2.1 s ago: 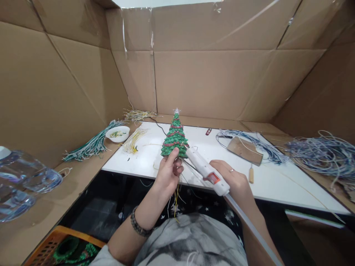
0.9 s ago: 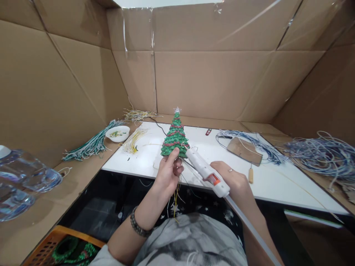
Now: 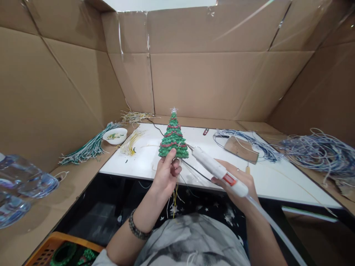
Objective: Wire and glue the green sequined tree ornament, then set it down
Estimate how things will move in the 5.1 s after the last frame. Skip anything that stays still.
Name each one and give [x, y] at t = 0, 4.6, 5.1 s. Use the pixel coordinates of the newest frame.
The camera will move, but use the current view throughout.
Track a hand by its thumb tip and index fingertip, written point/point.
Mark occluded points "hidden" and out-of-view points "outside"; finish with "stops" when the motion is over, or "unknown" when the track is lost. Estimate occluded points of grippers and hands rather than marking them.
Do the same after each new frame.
green sequined tree ornament: [174, 139] [198, 150] [197, 150]
white hot glue gun: [216, 168] [222, 154] [222, 154]
left hand: [181, 149]/[172, 155] [193, 168]/[184, 174] [201, 169]/[194, 180]

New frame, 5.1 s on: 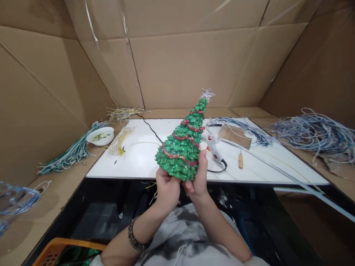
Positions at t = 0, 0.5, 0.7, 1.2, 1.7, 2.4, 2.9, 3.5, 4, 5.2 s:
green sequined tree ornament: [185, 145] [182, 146] [183, 148] [185, 149] [184, 148] [184, 147] [183, 146] [183, 145] [182, 141] [178, 137]
wooden-handled awl: [241, 159] [241, 159] [241, 159] [241, 159] [241, 159] [241, 159] [241, 159] [241, 159] [241, 159] [289, 205]
left hand: [190, 165]/[184, 177] [186, 169]/[180, 171] [190, 169]/[184, 176] [190, 170]/[183, 177] [189, 163]/[184, 172] [190, 160]/[182, 165] [189, 158]/[181, 164] [185, 157]/[180, 161] [171, 150]/[179, 160] [176, 150]/[178, 153]
right hand: [201, 146]/[182, 147] [186, 165]/[189, 139] [184, 164]/[189, 140] [187, 163]/[189, 145] [184, 159]/[191, 142] [189, 155]/[193, 139] [183, 154]/[193, 137] [193, 151]/[192, 135] [191, 151]/[193, 130] [269, 186]/[251, 193]

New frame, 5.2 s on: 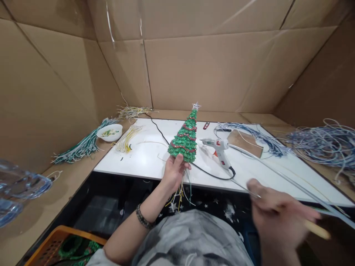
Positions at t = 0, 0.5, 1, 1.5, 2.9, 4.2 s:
wooden-handled awl: [308, 225] [223, 167] [224, 170] [222, 172] [222, 171] [236, 181]
right hand: [286, 201]/[262, 206] [220, 146]/[202, 166] [218, 151]/[199, 169] [206, 151]/[194, 162] [208, 148]/[192, 163] [232, 150]/[212, 157]

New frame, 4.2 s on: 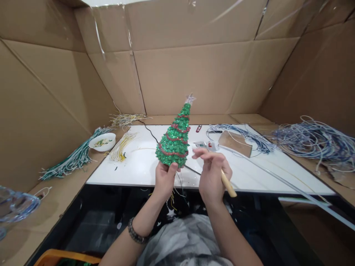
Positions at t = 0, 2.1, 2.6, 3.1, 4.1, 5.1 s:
green sequined tree ornament: [176, 138] [175, 109] [164, 112] [159, 100] [168, 143] [165, 146]
wooden-handled awl: [226, 182] [179, 95] [165, 100] [165, 106] [165, 119] outside
left hand: [177, 159]/[176, 161] [116, 140]/[116, 147] [113, 140]/[117, 149] [127, 143]/[128, 146] [149, 145]/[152, 145] [193, 210]/[212, 197]
right hand: [220, 152]/[203, 160] [172, 94]/[178, 93] [158, 94]/[165, 98] [155, 79]/[164, 78] [162, 113]/[168, 126] outside/[179, 224]

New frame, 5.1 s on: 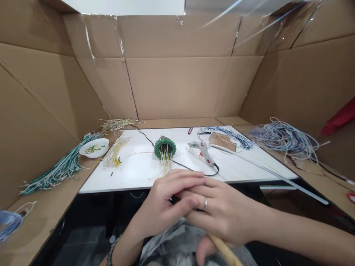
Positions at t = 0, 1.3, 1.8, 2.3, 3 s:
wooden-handled awl: [221, 247] [213, 234] [210, 231] [222, 236] [223, 238]
left hand: [195, 200]/[210, 185] [207, 196]/[216, 198] [175, 166]/[169, 192] [204, 198]/[190, 207] [199, 197]/[200, 205]
right hand: outside/[183, 217] [179, 255]/[175, 217] [176, 248]/[171, 222] outside/[184, 245] outside/[196, 253]

